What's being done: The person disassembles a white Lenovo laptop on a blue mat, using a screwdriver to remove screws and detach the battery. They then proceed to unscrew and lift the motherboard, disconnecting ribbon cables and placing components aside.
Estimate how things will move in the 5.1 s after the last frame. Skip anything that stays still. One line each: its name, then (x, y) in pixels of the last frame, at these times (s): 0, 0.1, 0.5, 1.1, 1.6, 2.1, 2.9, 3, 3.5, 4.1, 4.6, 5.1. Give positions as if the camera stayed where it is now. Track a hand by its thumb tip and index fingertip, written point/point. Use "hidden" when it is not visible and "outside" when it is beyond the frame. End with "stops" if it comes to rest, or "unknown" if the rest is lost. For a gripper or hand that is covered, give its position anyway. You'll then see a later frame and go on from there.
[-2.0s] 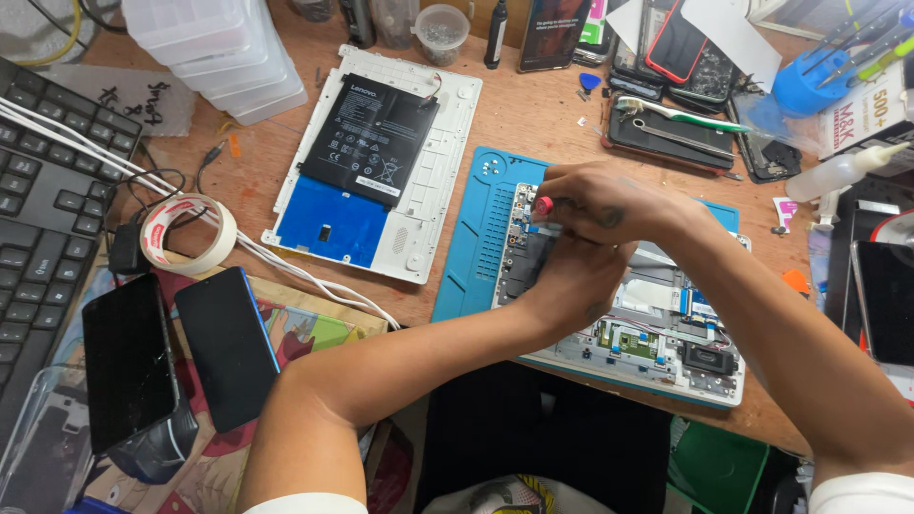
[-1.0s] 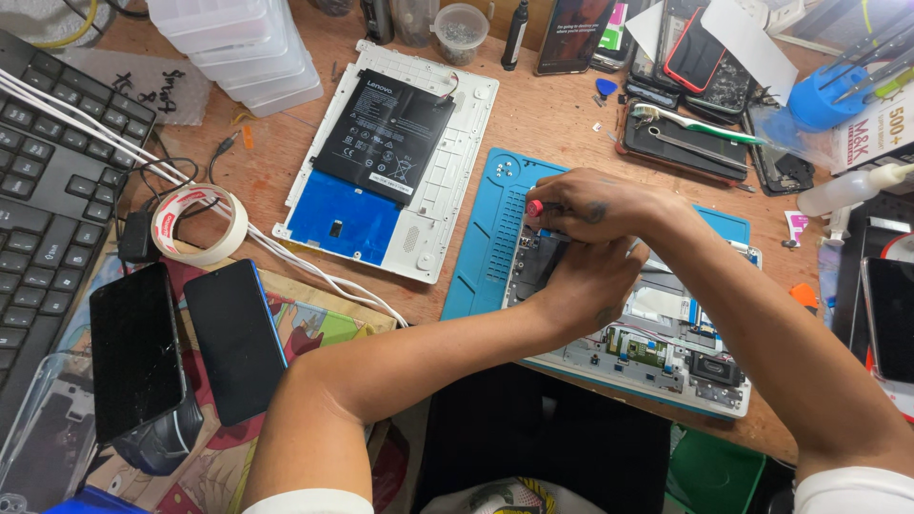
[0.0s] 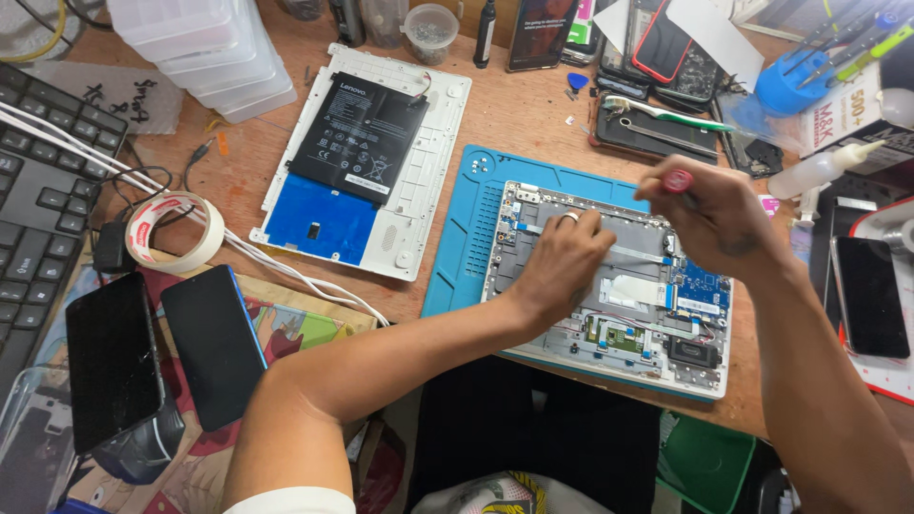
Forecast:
red-capped screwdriver: (676, 186) (721, 206) (779, 227) (793, 232) (774, 234) (774, 234) (773, 213) (777, 213) (774, 233) (607, 185) (527, 178) (532, 174)
white ribbon cable with blue ends: (611, 247) (609, 247) (613, 249) (486, 90) (422, 120) (429, 135) (418, 156) stops
left hand: (591, 254)/(605, 247) (581, 248)/(605, 246) (603, 249)/(623, 247) (474, 105)/(467, 99) (434, 147)/(415, 133) (437, 161)/(413, 145) (516, 177)/(520, 172) (519, 178)/(520, 176) (517, 174)/(516, 172) (486, 198)/(492, 175) (485, 196)/(494, 179) (489, 196)/(497, 182)
right hand: (653, 195)/(644, 197) (687, 205)/(683, 212) (744, 216)/(732, 227) (760, 214)/(744, 227) (743, 217)/(732, 226) (744, 216)/(734, 224) (755, 212)/(747, 219) (760, 210)/(747, 217) (803, 217)/(757, 221) (604, 190)/(633, 148) (518, 179)/(529, 138) (523, 177)/(529, 137)

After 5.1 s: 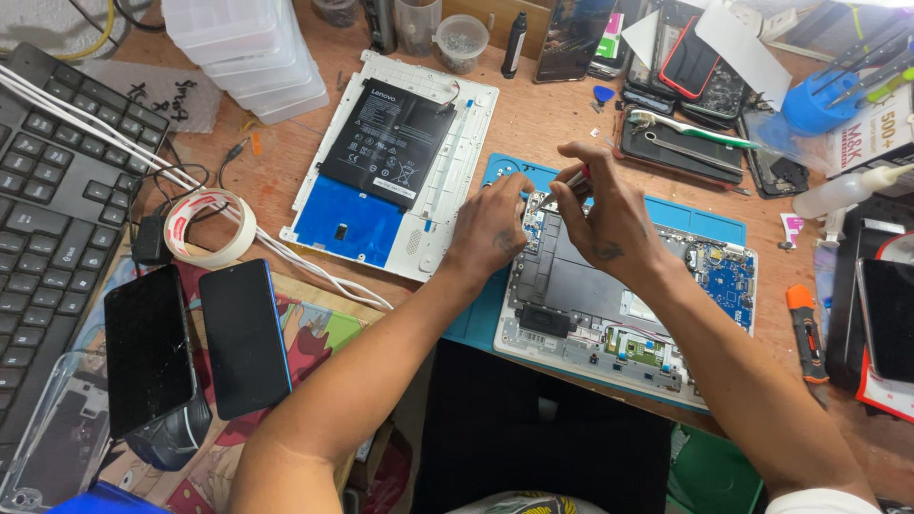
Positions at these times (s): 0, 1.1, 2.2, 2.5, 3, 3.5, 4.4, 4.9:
red-capped screwdriver: (567, 184) (562, 185) (562, 185) (565, 184) (570, 183) (575, 188) (596, 181) (648, 181)
left hand: (519, 205)/(527, 190) (519, 205)/(529, 192) (519, 203)/(527, 191) (520, 203)/(528, 190) (520, 205)/(528, 191) (517, 205)/(529, 187) (544, 206)/(541, 202) (539, 174)/(548, 169)
right hand: (557, 187)/(566, 148) (537, 187)/(556, 160) (539, 191)/(549, 155) (542, 197)/(560, 152) (550, 192)/(562, 148) (565, 202)/(576, 149) (591, 192)/(619, 141) (639, 189)/(679, 139)

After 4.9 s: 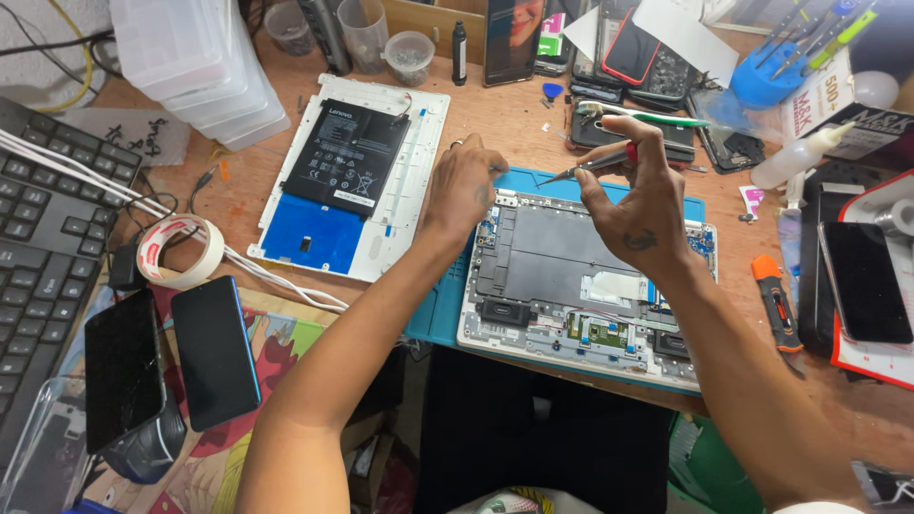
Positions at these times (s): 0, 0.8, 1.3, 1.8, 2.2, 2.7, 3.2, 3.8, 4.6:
red-capped screwdriver: (587, 166) (519, 186) (506, 207) (505, 204) (503, 205) (494, 217) (496, 216) (509, 208) (505, 207)
left hand: (495, 171)/(504, 166) (479, 195)/(496, 182) (480, 196)/(495, 183) (480, 194)/(495, 183) (480, 198)/(493, 184) (481, 198)/(495, 181) (477, 197)/(487, 170) stops
right hand: (581, 174)/(609, 123) (510, 204)/(511, 152) (497, 223)/(494, 170) (494, 224)/(490, 173) (489, 225)/(487, 175) (478, 231)/(479, 198) (498, 234)/(480, 192) (490, 225)/(494, 178) (492, 227)/(490, 170)

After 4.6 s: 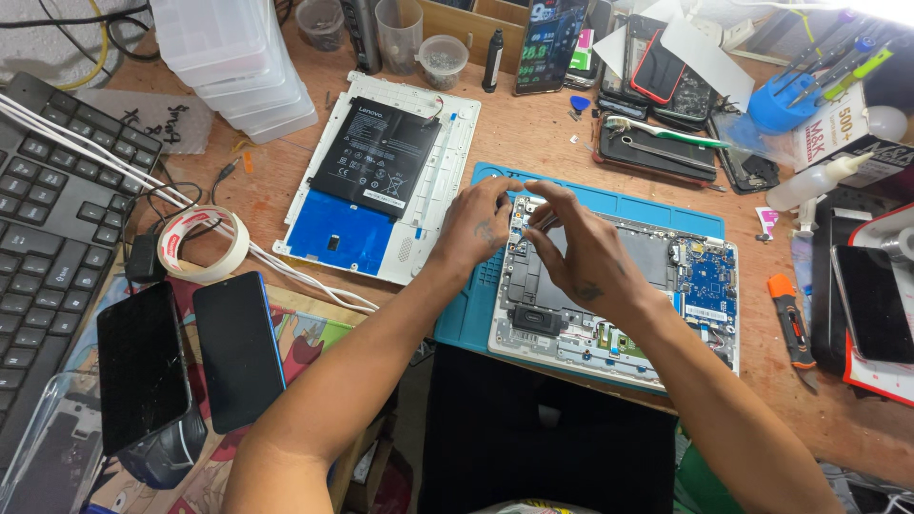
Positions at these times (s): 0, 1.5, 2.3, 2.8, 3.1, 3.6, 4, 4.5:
red-capped screwdriver: (543, 218) (665, 192) (654, 201) (662, 205) (662, 206) (659, 211) stops
left hand: (507, 204)/(519, 185) (521, 182)/(529, 175) (526, 187)/(534, 186) (516, 172)/(522, 168) (521, 184)/(526, 179) (520, 176)/(522, 174) (505, 206)/(517, 201) (502, 215)/(516, 211)
right hand: (527, 238)/(531, 181) (652, 196)/(705, 147) (640, 206)/(688, 159) (649, 207)/(696, 161) (645, 210)/(691, 166) (644, 212)/(687, 170) (650, 212)/(699, 169) (647, 217)/(694, 175)

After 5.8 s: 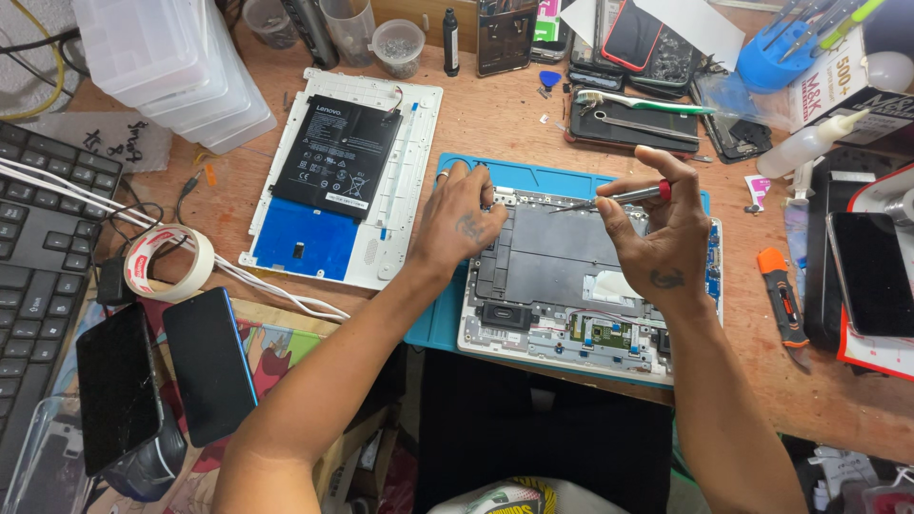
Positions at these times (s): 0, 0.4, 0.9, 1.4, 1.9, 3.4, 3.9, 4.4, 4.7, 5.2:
red-capped screwdriver: (615, 198) (614, 199) (612, 200) (611, 199) (613, 199) (615, 202) (636, 194) (670, 203) (715, 202) (743, 198)
small blue circuit board: hidden hidden hidden hidden (506, 213) (355, 159) (346, 173) stops
left hand: (495, 210)/(481, 205) (497, 208)/(484, 205) (499, 211)/(485, 209) (512, 216)/(495, 213) (520, 212)/(503, 205) (368, 160)/(352, 149) (475, 182)/(480, 173) (497, 212)/(499, 206) (549, 259)/(544, 253) (549, 256)/(546, 253)
right hand: (603, 202)/(642, 156) (601, 203)/(641, 154) (600, 203)/(639, 155) (600, 203)/(638, 155) (602, 201)/(640, 156) (603, 201)/(642, 156) (617, 194)/(675, 150) (658, 202)/(717, 154) (700, 199)/(765, 155) (722, 196)/(776, 159)

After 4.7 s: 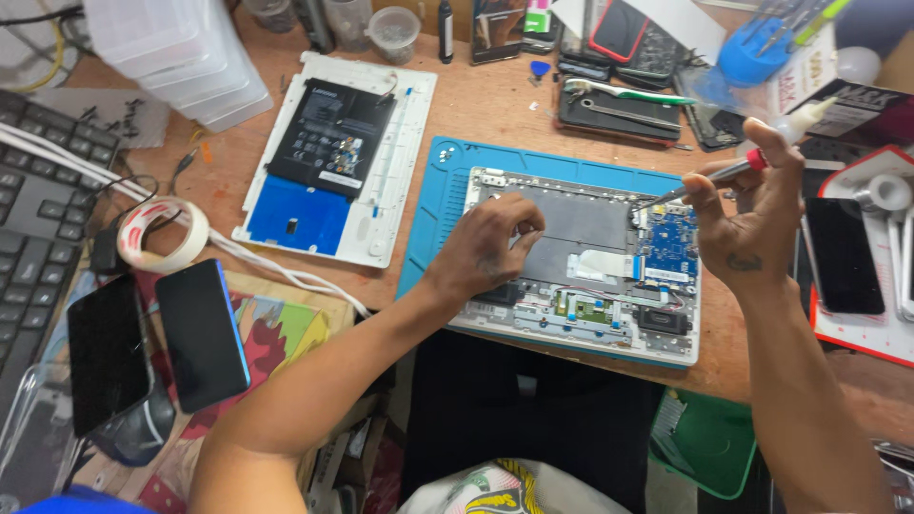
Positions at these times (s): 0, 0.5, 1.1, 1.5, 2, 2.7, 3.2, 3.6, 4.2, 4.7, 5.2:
red-capped screwdriver: (700, 183) (727, 180) (719, 175) (745, 177) (751, 178) (753, 179) (733, 206) (731, 209) (728, 210) (720, 205) (748, 199)
right hand: (685, 179)/(747, 137) (707, 177)/(758, 141) (708, 174)/(764, 127) (741, 164)/(804, 125) (744, 169)/(804, 132) (752, 164)/(790, 119) (736, 178)/(716, 148) (736, 175)/(712, 152) (728, 177)/(708, 161) (723, 185)/(712, 154) (766, 160)/(745, 164)

